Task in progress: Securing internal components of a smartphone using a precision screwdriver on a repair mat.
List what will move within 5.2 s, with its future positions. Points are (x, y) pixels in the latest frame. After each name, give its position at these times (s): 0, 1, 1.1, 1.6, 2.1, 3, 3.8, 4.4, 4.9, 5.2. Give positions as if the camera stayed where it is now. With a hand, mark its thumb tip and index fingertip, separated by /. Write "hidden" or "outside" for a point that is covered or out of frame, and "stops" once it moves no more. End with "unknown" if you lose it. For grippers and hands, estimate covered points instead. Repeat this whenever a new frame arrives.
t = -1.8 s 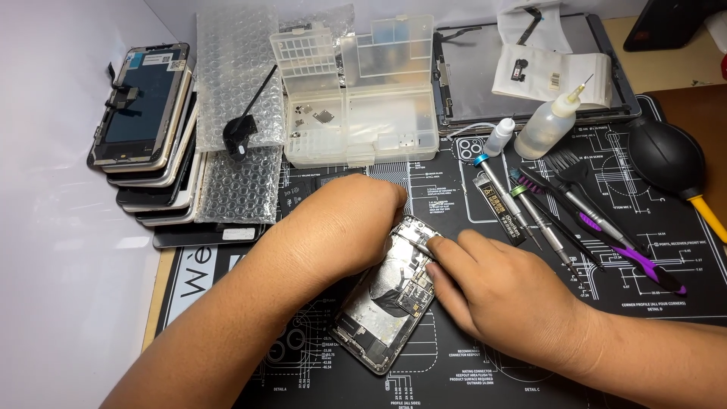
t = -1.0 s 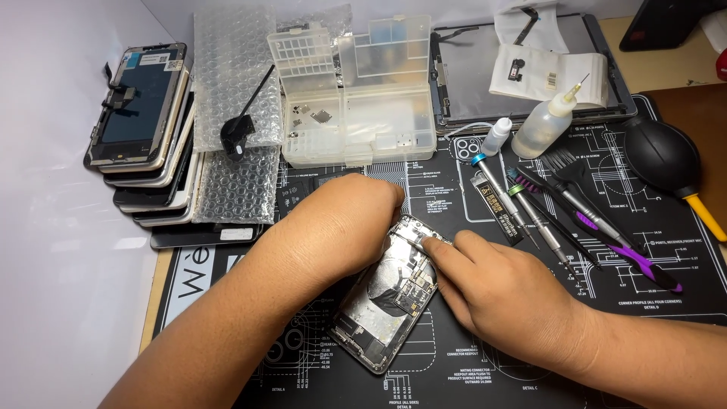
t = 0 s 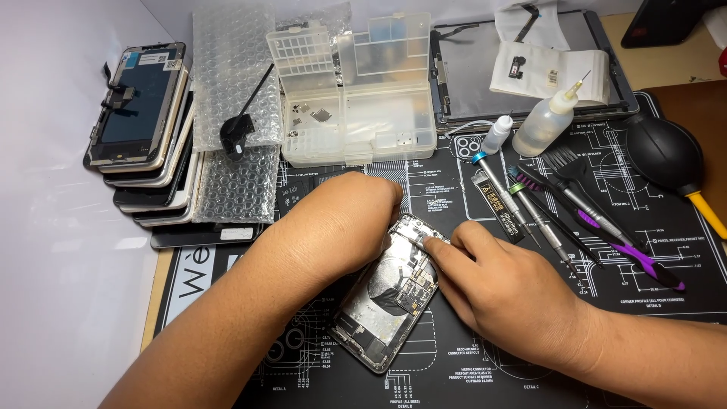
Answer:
slim silver precision tool: (415, 243) (415, 243) (415, 243) (415, 243) (417, 244) (417, 245) (415, 243) (453, 200) (446, 187) (448, 190)
left hand: (370, 234)/(383, 226) (366, 230)/(380, 228) (367, 232)/(381, 229) (366, 232)/(382, 229) (366, 230)/(383, 228) (363, 231)/(382, 230) (369, 231)/(383, 228) (353, 275)/(378, 235) (390, 180)/(396, 184) (402, 186)/(405, 193)
right hand: (439, 267)/(431, 238) (440, 269)/(430, 240) (441, 270)/(431, 242) (440, 269)/(430, 241) (435, 264)/(433, 242) (433, 264)/(430, 236) (440, 276)/(426, 241) (473, 222)/(465, 197) (468, 207)/(461, 188) (465, 207)/(462, 190)

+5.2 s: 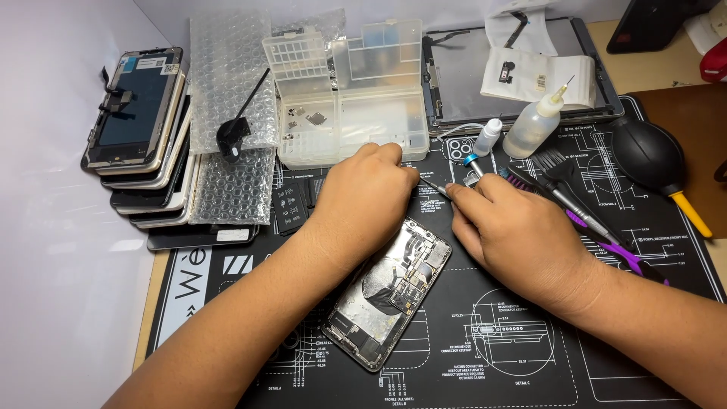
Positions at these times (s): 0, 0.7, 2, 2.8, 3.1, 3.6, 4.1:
slim silver precision tool: (440, 190) (442, 192) (431, 244) (402, 256) (403, 257) (400, 256) (396, 258)
left hand: (396, 187)/(399, 193) (398, 187)/(405, 189) (327, 292)/(335, 276) (352, 280)/(343, 263) (353, 281)/(348, 253) (345, 278)/(351, 257) (350, 286)/(353, 260)
right hand: (457, 207)/(453, 190) (458, 212)/(455, 192) (443, 266)/(440, 242) (431, 291)/(411, 253) (429, 286)/(412, 250) (422, 281)/(408, 252) (425, 287)/(408, 259)

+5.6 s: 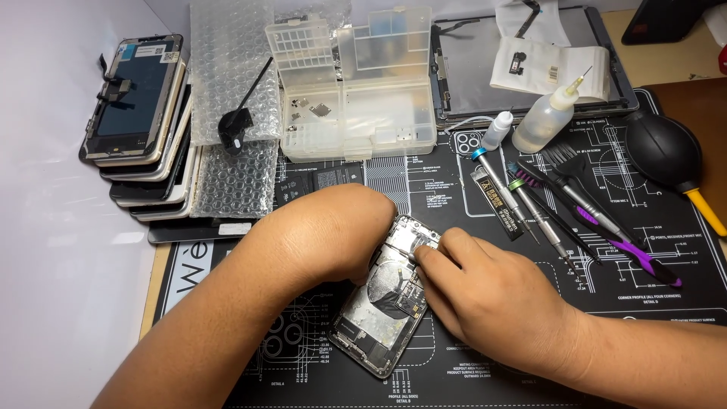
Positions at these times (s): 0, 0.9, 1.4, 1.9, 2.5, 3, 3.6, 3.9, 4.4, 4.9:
slim silver precision tool: (408, 256) (410, 257) (411, 257) (416, 256) (442, 164) (442, 168) (441, 171) (447, 167) stops
left hand: (357, 283)/(358, 262) (359, 284)/(358, 261) (359, 285)/(360, 255) (360, 289)/(361, 252) (358, 287)/(361, 258) (395, 176)/(404, 174) (401, 177)/(407, 182) (390, 180)/(395, 185) (392, 181)/(400, 186) (395, 183)/(405, 186)
right hand: (425, 274)/(427, 257) (426, 275)/(421, 249) (429, 273)/(424, 250) (433, 271)/(428, 248) (468, 186)/(453, 162) (473, 190)/(453, 167) (478, 195)/(453, 168) (475, 192)/(457, 164) (477, 195)/(461, 167) (474, 197)/(461, 169)

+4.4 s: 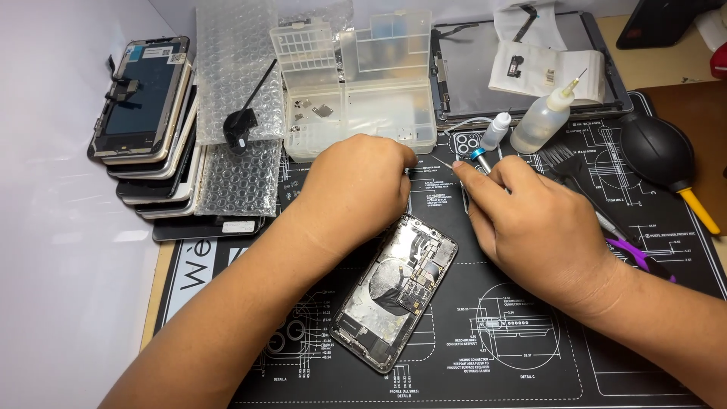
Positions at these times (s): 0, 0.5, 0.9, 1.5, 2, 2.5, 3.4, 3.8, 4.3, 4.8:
slim silver precision tool: (450, 167) (447, 168) (448, 170) (452, 169) (473, 166) (460, 167) (449, 178) (448, 180) (453, 179) (455, 174)
left hand: (392, 179)/(400, 185) (394, 182)/(404, 185) (390, 180)/(397, 188) (401, 180)/(407, 185) (393, 180)/(401, 184) (391, 179)/(395, 184) (401, 180)/(411, 181) (412, 178)/(419, 179) (398, 181)/(404, 186) (403, 179)/(401, 184)
right hand: (474, 194)/(459, 166) (471, 196)/(459, 168) (471, 195)/(460, 170) (476, 197)/(464, 168) (496, 181)/(491, 171) (481, 187)/(474, 165) (469, 198)/(464, 176) (468, 203)/(462, 179) (473, 197)/(468, 176) (475, 194)/(470, 171)

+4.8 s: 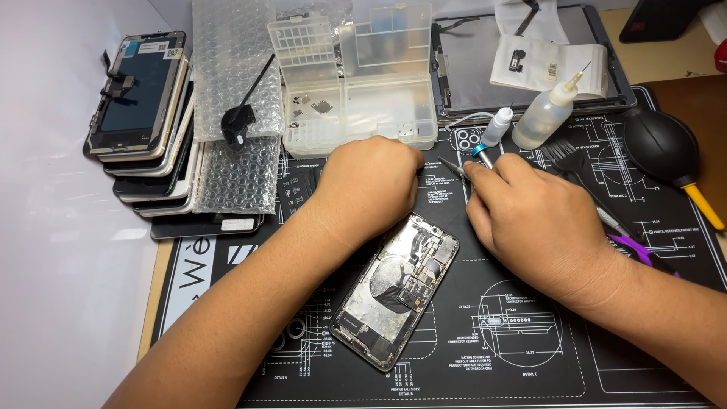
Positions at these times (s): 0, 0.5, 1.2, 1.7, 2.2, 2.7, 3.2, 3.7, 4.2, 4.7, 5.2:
slim silver precision tool: (457, 169) (437, 165) (448, 163) (453, 166) (407, 273) (406, 265) (406, 265) (405, 265) (402, 263) (399, 258) (403, 263)
left hand: (403, 175)/(402, 180) (387, 173)/(390, 176) (395, 173)/(392, 179) (388, 171)/(385, 180) (351, 281)/(334, 288) (355, 290)/(346, 280) (357, 291)/(346, 278) (356, 290)/(345, 277) (356, 290)/(344, 278) (357, 287)/(351, 270) (357, 291)/(350, 273)
right hand: (477, 190)/(472, 167) (459, 179)/(451, 166) (466, 173)/(463, 163) (475, 178)/(470, 171) (428, 307)/(421, 268) (442, 303)/(422, 263) (456, 303)/(421, 261) (451, 301)/(420, 260) (429, 291)/(415, 261) (422, 290)/(415, 269) (415, 280)/(413, 258)

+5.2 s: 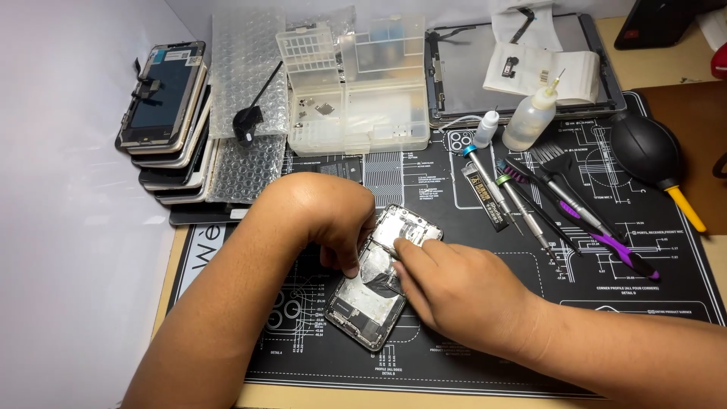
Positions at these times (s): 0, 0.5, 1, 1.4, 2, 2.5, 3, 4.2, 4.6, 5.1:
slim silver precision tool: (391, 253) (391, 251) (396, 251) (395, 252) (397, 252) (397, 252) (404, 252) (425, 176) stops
left hand: (348, 278)/(342, 261) (347, 278)/(343, 261) (348, 279)/(342, 262) (348, 279)/(341, 262) (347, 278)/(343, 262) (348, 277)/(343, 263) (348, 279)/(342, 262) (384, 164)/(387, 168) (384, 165)/(387, 168) (376, 163)/(380, 163)
right hand: (400, 269)/(400, 249) (408, 275)/(400, 250) (414, 269)/(404, 244) (416, 271)/(402, 244) (411, 271)/(401, 240) (415, 266)/(402, 243) (417, 267)/(404, 242) (448, 199)/(438, 176) (450, 193)/(440, 176) (449, 190)/(439, 177)

